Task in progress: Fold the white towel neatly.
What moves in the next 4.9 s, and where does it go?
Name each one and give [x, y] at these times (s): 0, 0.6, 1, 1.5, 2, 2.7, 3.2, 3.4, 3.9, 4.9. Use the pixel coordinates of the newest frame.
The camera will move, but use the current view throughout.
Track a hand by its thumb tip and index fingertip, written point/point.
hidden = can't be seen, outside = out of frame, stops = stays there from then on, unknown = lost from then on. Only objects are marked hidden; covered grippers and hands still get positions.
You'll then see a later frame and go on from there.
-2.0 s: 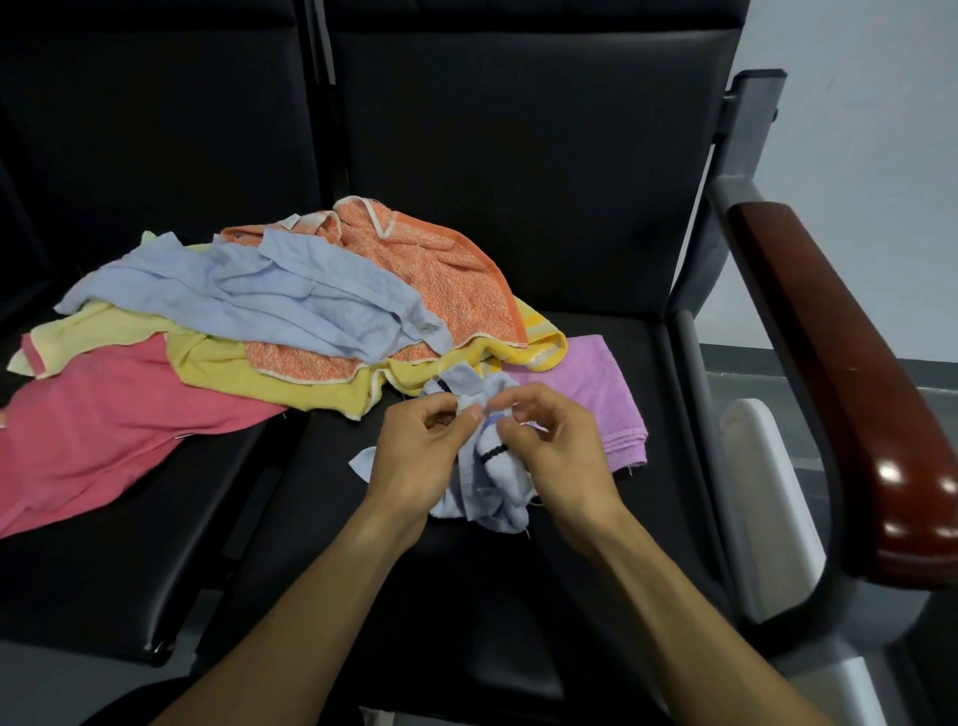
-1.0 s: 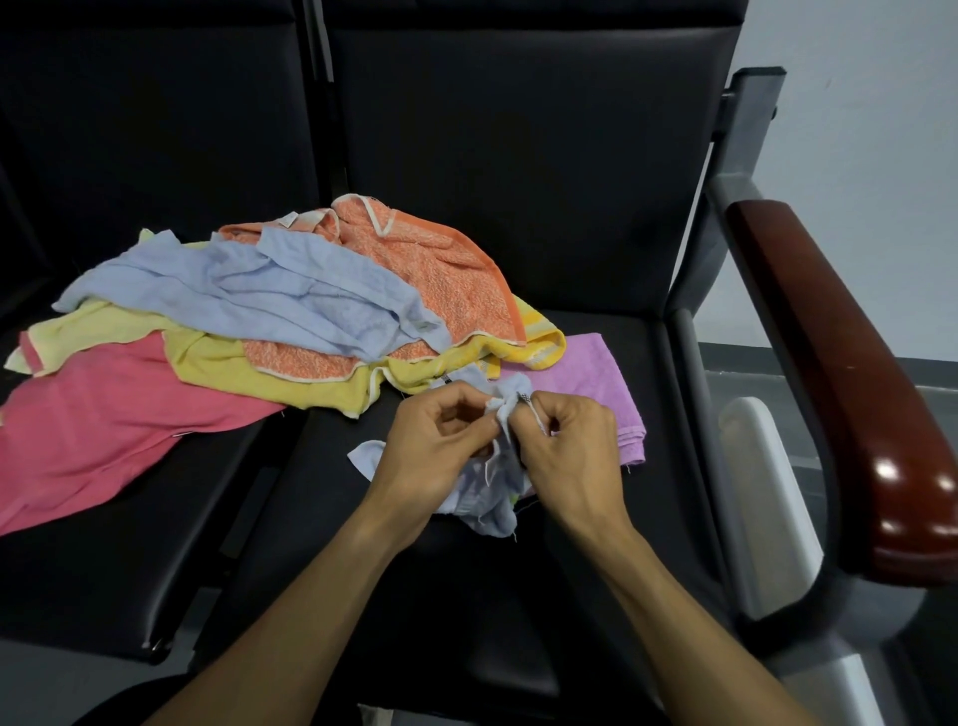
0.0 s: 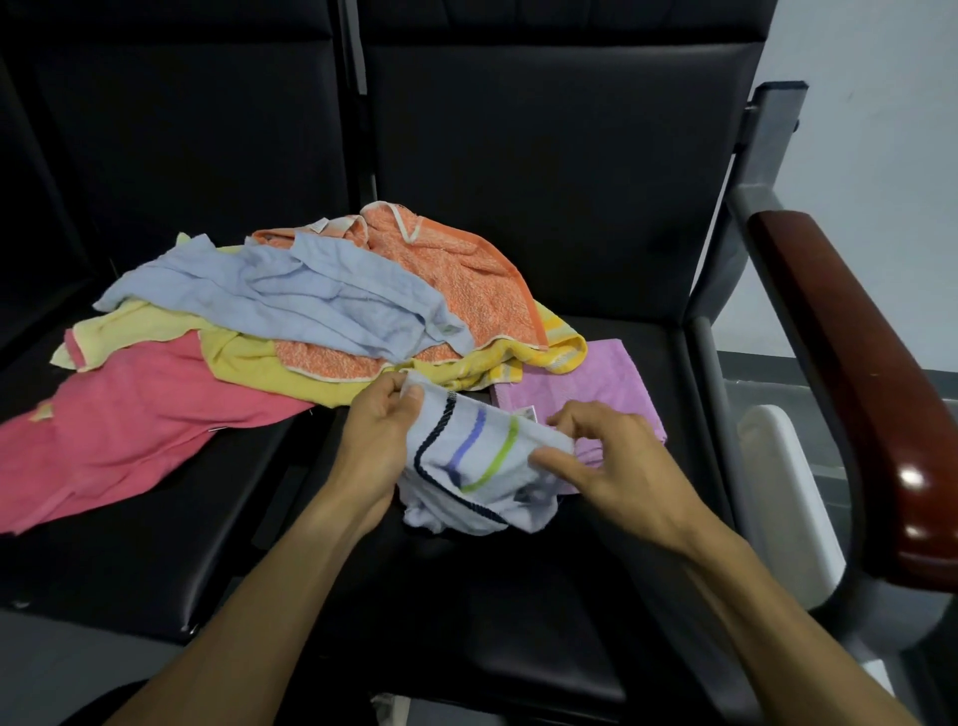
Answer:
white towel with black, blue and green stripes: [476, 457] [490, 463] [494, 463] [495, 460] [490, 457] [486, 460] [488, 466] [489, 473] [483, 465] [420, 417]
left hand: [416, 386]/[431, 401] [394, 388]/[406, 403] [383, 390]/[398, 394] [364, 385]/[380, 390] [341, 388]/[359, 391] [341, 388]/[355, 391] [333, 389]/[348, 390] [333, 390]/[349, 390] [333, 381]/[350, 385] outside
right hand: [536, 451]/[568, 463] [544, 438]/[595, 471] [573, 424]/[641, 462] [600, 419]/[660, 459] [626, 432]/[681, 470] [662, 432]/[663, 434] [653, 423]/[668, 468] [643, 433]/[666, 468] [661, 444]/[669, 446] outside

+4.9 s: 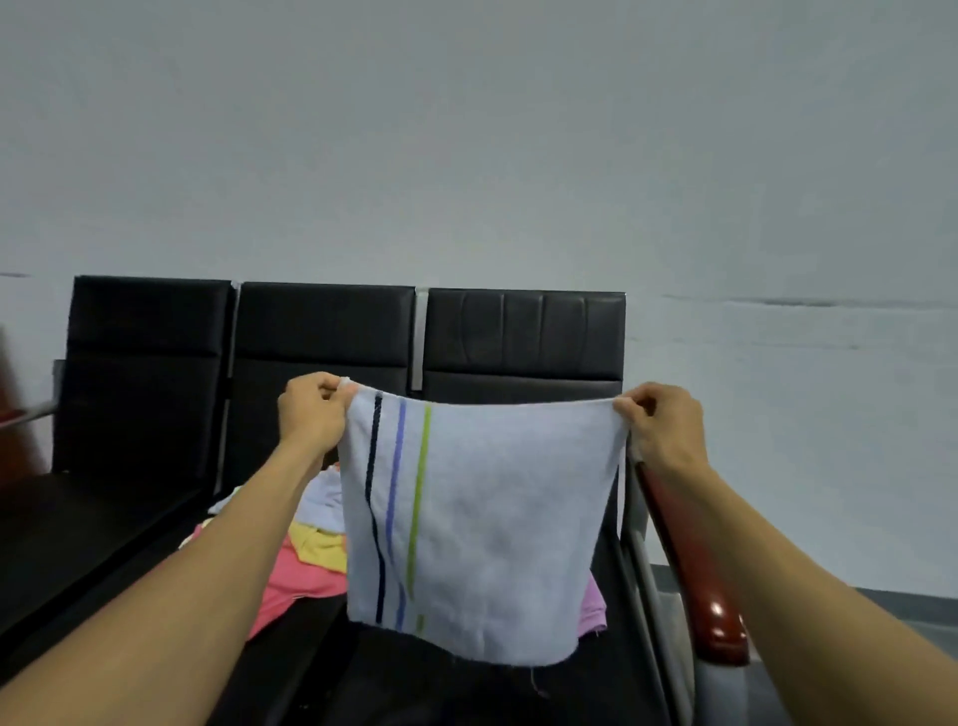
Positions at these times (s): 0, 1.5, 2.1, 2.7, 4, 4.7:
white towel with black, blue and green stripes: [476, 524] [506, 673] [503, 678] [510, 693] [505, 718] [493, 708]
left hand: [346, 381]/[353, 391] [406, 541]/[405, 557] [451, 558]/[453, 573] [499, 581]/[496, 591] [496, 623]/[492, 612] [462, 602]/[460, 595]
right hand: [617, 403]/[614, 413] [610, 550]/[606, 556] [553, 568]/[548, 579] [506, 580]/[503, 583] [507, 624]/[507, 584] [535, 593]/[526, 586]

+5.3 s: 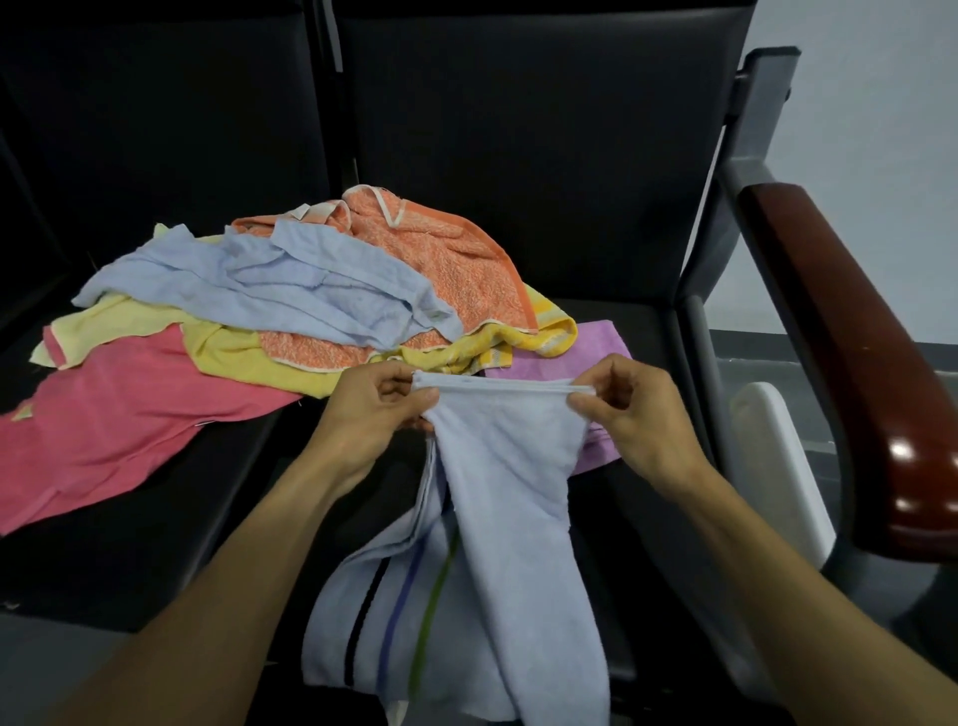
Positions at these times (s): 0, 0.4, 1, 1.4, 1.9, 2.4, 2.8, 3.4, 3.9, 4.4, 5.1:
white towel with black, blue and green stripes: [486, 554] [484, 603] hidden hidden [543, 614] [532, 568] [513, 521] [514, 528] [512, 528] [515, 534] [513, 563]
left hand: [433, 396]/[434, 386] [405, 330]/[412, 333] outside [179, 13]/[216, 101] [467, 397]/[455, 408] [464, 382]/[466, 382] [457, 424]/[458, 419] [461, 513]/[480, 461] [460, 530]/[478, 453] [506, 472]/[500, 419] [490, 506]/[473, 476]
right hand: [571, 399]/[577, 394] [607, 340]/[605, 354] outside unknown

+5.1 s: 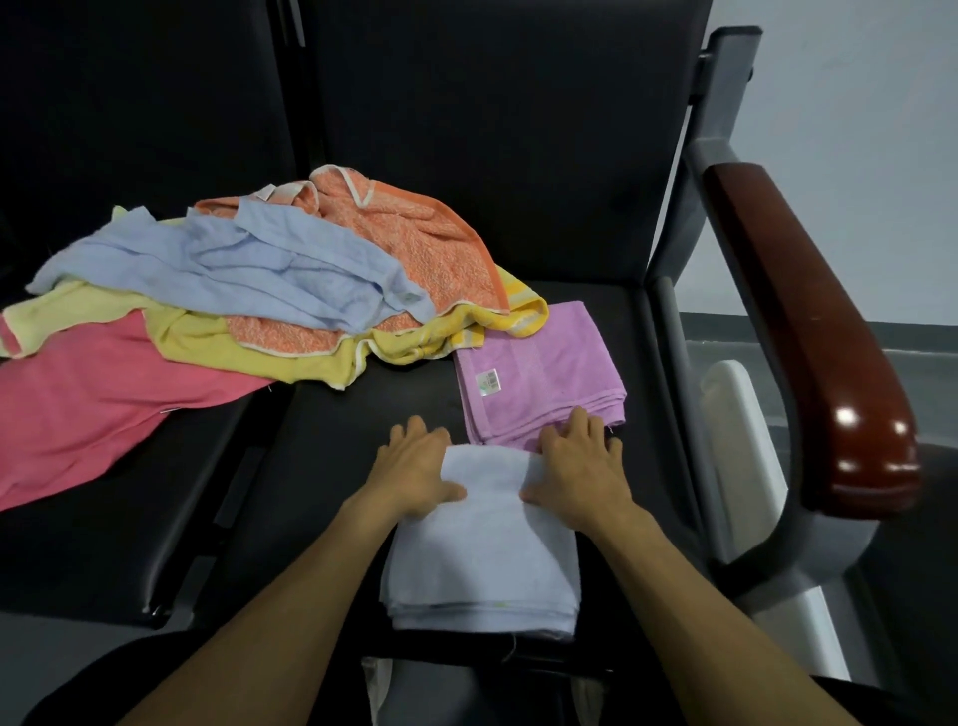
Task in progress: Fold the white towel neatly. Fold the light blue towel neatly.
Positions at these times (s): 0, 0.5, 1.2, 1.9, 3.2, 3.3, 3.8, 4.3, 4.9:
white towel with black, blue and green stripes: [484, 539] [523, 447] [536, 376] [561, 361] [584, 352] stops
light blue towel: [247, 266] [247, 266] [247, 266] [247, 266] [227, 273] [219, 269] [341, 297] [377, 369] [347, 381]
yellow towel with white stripes: [340, 362] [340, 362] [347, 359] [374, 358] [361, 355] stops
left hand: [462, 485]/[445, 457] [468, 413]/[476, 386] [491, 329]/[472, 292] [511, 291]/[503, 258] [355, 298]/[369, 292] [367, 276]/[376, 276] [370, 182]/[389, 178] [474, 321]/[486, 342] [492, 367]/[489, 377]
right hand: [524, 483]/[547, 453] [579, 369]/[578, 348] [558, 309]/[563, 277] [546, 321]/[565, 285] [361, 320]/[365, 277] [379, 289]/[372, 290] [503, 128]/[471, 156] [588, 315]/[579, 286] [493, 378]/[486, 357]

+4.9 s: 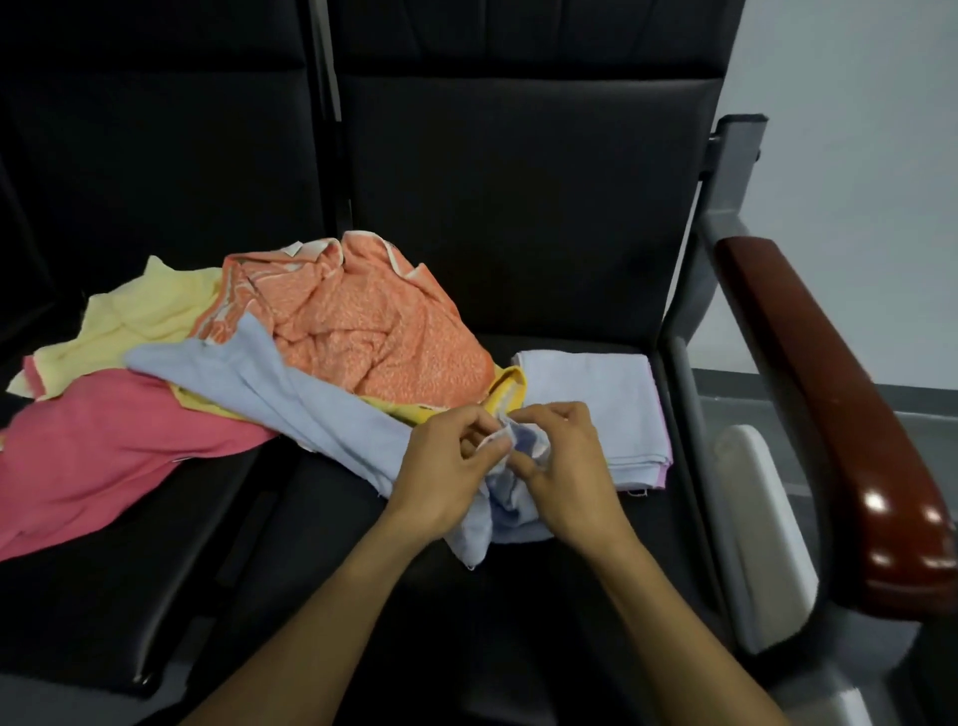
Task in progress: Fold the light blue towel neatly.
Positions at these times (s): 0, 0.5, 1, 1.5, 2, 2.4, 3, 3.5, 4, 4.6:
light blue towel: [359, 434] [349, 412] [364, 409] [365, 413] [367, 416] [383, 419] [387, 432] [432, 452] [497, 458] [493, 470]
left hand: [507, 434]/[505, 444] [461, 440]/[485, 446] [490, 427]/[465, 452] [479, 430]/[461, 454] [454, 416]/[452, 429] [470, 427]/[465, 436] [486, 434]/[483, 446] [492, 434]/[479, 451] [480, 452]/[456, 462] [482, 446]/[473, 450]
right hand: [508, 444]/[501, 423] [474, 476]/[477, 418] [515, 438]/[525, 420] [538, 442]/[526, 427] [561, 412]/[565, 428] [536, 411]/[556, 439] [490, 455]/[493, 422] [507, 441]/[510, 438] [558, 407]/[557, 423] [529, 401]/[521, 431]

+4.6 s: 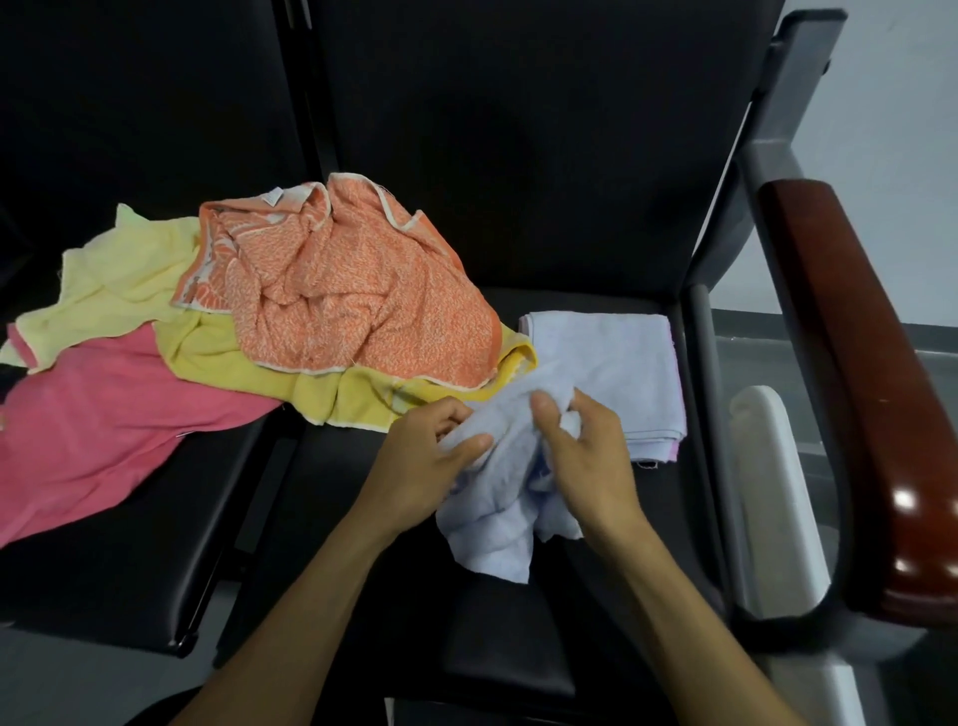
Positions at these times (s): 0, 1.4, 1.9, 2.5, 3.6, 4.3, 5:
light blue towel: [501, 479] [489, 497] [488, 485] [478, 473] [470, 480] [468, 478] [458, 472]
left hand: [489, 435]/[480, 439] [484, 411]/[489, 417] [456, 409]/[456, 407] [377, 380]/[379, 378] [330, 382]/[331, 379] [315, 383]/[310, 376] [288, 369]/[291, 373]
right hand: [540, 391]/[531, 422] [495, 421]/[512, 437] [519, 418]/[572, 458] [559, 434]/[585, 451] [619, 448]/[633, 452] [644, 428]/[657, 439] [697, 381]/[686, 399]

